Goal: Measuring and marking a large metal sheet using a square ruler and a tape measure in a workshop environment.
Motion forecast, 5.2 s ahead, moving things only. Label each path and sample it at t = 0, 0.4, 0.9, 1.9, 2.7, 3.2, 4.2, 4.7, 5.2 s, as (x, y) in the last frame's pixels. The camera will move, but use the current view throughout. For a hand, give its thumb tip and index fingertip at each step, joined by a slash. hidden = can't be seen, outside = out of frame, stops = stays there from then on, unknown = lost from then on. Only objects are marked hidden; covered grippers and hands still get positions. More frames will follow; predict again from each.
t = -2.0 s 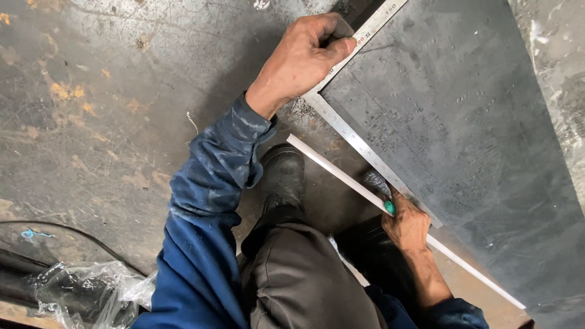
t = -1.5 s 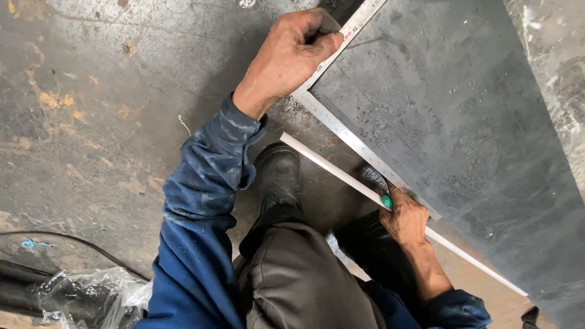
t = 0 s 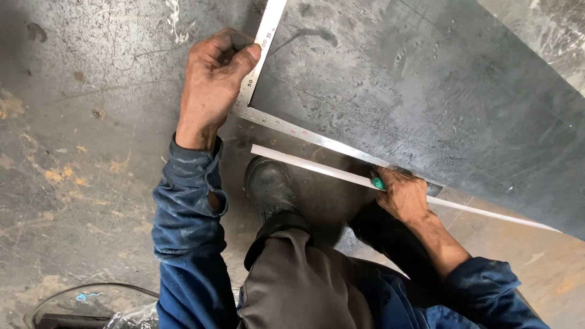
steel L-shaped square ruler: (246, 111) (247, 111) (246, 111) (257, 108) (234, 109) (232, 111) (232, 130) (210, 113) (240, 114)
white tape measure: (386, 186) (379, 184) (379, 184) (379, 185) (369, 179) (368, 183) (391, 184) (381, 191) (368, 183)
green marker pen: (378, 183) (378, 182) (377, 182) (377, 182) (373, 179) (369, 177) (362, 179) (348, 189) (366, 187)
left hand: (256, 49)/(255, 54) (256, 49)/(256, 52) (254, 48)/(254, 54) (256, 50)/(258, 54) (255, 49)/(255, 49) (254, 53)/(250, 54) (227, 68)/(227, 72) (202, 70)/(201, 64) (274, 144)/(270, 123)
right hand: (382, 186)/(376, 169) (378, 182)/(374, 169) (379, 184)/(374, 169) (375, 179)/(375, 167) (379, 185)/(376, 167) (371, 185)/(370, 165) (351, 189)/(365, 173) (349, 193)/(351, 183) (353, 188)/(357, 178)

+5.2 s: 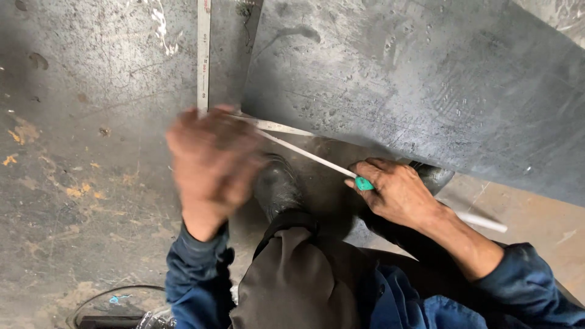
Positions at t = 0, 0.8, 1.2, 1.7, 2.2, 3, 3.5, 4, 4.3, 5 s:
white tape measure: (366, 180) (368, 160) (353, 118) (346, 111) (337, 107) (330, 103) (329, 103) (327, 103) (328, 107) (328, 108)
green marker pen: (364, 184) (386, 168) (386, 122) (383, 111) (368, 104) (360, 101) stops
left hand: (261, 153)/(254, 134) (252, 145)/(250, 134) (236, 85)/(230, 80) (234, 77)/(229, 64) (218, 66)/(215, 54) (234, 68)/(232, 59) (235, 67)/(237, 54) (238, 71)/(239, 59) (235, 72)/(239, 61) (230, 78)/(233, 69)
right hand: (350, 186)/(355, 175) (374, 168)/(373, 156) (365, 128)/(382, 123) (359, 114)/(380, 112) (346, 108)/(359, 104) (339, 104)/(347, 99) (336, 103)/(344, 95) stops

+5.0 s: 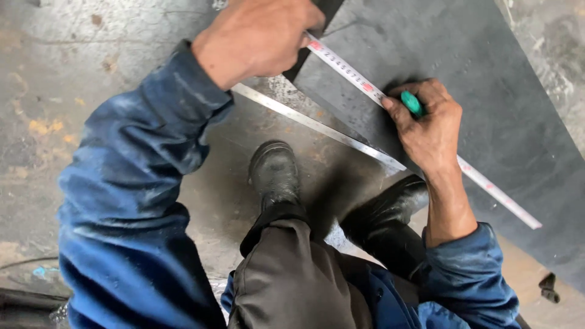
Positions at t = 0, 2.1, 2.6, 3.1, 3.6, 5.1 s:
white tape measure: (383, 101) hidden hidden (431, 127) stops
green marker pen: (411, 103) (317, 146) (391, 136) (396, 111) stops
right hand: (385, 102)/(396, 93) (317, 147)/(316, 139) (370, 138)/(385, 130) (383, 107)/(394, 108) (378, 106)/(390, 102) (376, 106)/(390, 103)

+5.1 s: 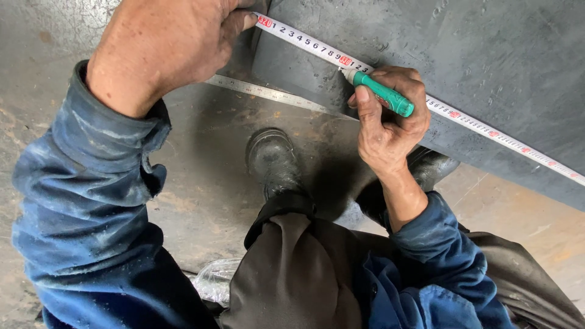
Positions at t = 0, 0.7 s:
white tape measure: (431, 104) (404, 87)
green marker pen: (378, 91) (460, 93)
right hand: (359, 87)/(375, 81) (443, 104)/(460, 82)

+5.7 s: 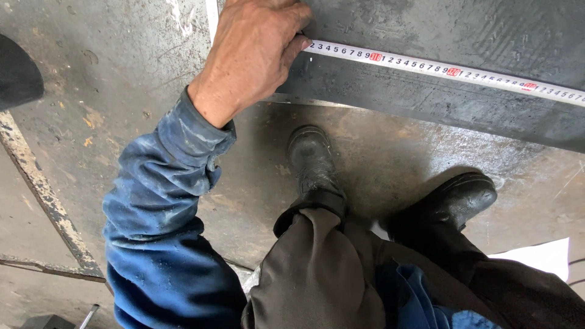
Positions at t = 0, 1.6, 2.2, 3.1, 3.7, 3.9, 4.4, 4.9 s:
white tape measure: (443, 69) (539, 108) (554, 110) (552, 114) (549, 113) (554, 114) (557, 114) (560, 115)
left hand: (300, 41)/(298, 30) (291, 63)/(288, 61) (310, 62)/(304, 61) (306, 64)/(302, 62) (312, 67)/(308, 65) (313, 69)/(310, 66) (321, 68)/(317, 65) (320, 68)/(317, 64)

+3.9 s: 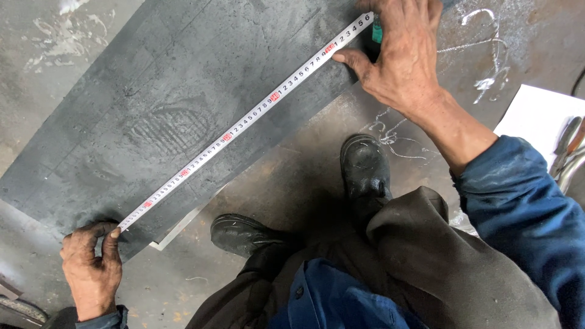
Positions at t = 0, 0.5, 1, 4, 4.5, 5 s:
white tape measure: (248, 119) (249, 118) (251, 117) (192, 181) (193, 181) (239, 129)
green marker pen: (377, 32) (381, 28) (385, 21) hidden hidden hidden
left hand: (116, 234)/(111, 236) (117, 231)/(112, 233) (117, 231)/(112, 232) (118, 242)/(109, 239) (119, 242)/(110, 239) (108, 240)/(92, 231)
right hand: (339, 56)/(365, 15) (342, 56)/(367, 8) (351, 46)/(372, 6) unknown

